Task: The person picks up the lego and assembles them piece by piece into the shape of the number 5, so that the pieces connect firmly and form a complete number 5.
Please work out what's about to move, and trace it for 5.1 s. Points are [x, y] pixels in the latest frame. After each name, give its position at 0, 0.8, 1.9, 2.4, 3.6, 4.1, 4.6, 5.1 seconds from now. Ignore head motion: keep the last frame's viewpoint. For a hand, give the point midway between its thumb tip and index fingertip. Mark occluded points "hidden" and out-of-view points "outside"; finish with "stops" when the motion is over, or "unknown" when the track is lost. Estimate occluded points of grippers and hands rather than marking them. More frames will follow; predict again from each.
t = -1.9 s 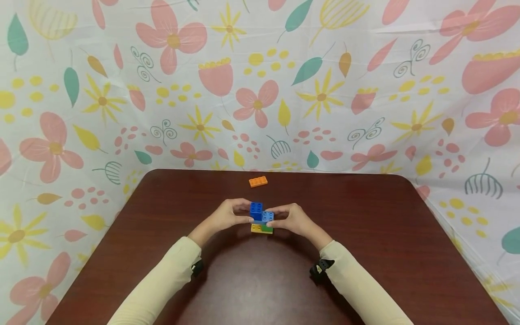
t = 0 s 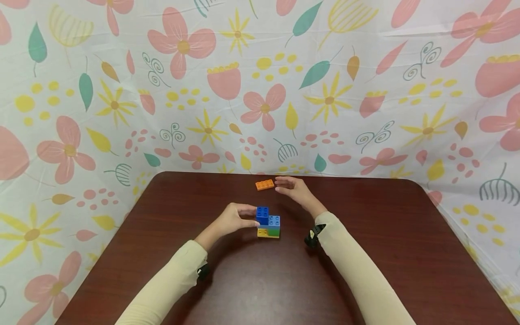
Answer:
orange flat lego brick: [265, 185] [265, 185] [266, 188] [267, 190] [271, 188] [275, 189] [273, 195] [272, 201]
right hand: [284, 184] [280, 182] [278, 189] [279, 191] [283, 188] [287, 191] [286, 196] [285, 203]

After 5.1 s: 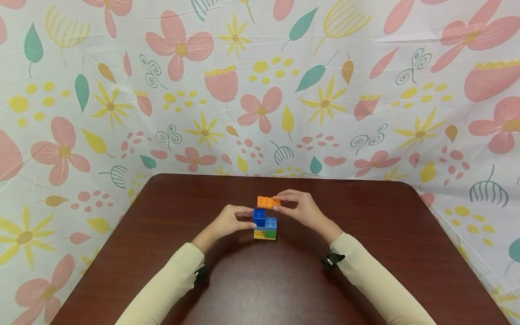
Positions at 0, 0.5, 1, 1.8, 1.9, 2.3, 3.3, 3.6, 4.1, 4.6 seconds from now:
right hand: [281, 204] [279, 210] [277, 212] [272, 215] [271, 215] [270, 213] [269, 214] [270, 213] [272, 212] [285, 210]

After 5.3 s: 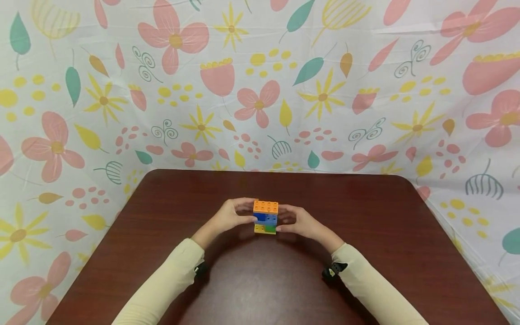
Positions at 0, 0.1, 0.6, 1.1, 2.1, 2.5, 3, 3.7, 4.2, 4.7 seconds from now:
orange flat lego brick: [266, 207] [266, 207] [266, 206] [266, 200] [267, 185] [269, 186] [270, 189] [271, 192] [271, 194] [272, 197]
blue, green and yellow lego stack: [266, 222] [266, 222] [266, 222] [266, 218] [269, 207] [270, 207] [271, 209] stops
left hand: [266, 210] [266, 208] [267, 206] [267, 200] [267, 188] [268, 191] [268, 194] [270, 198] stops

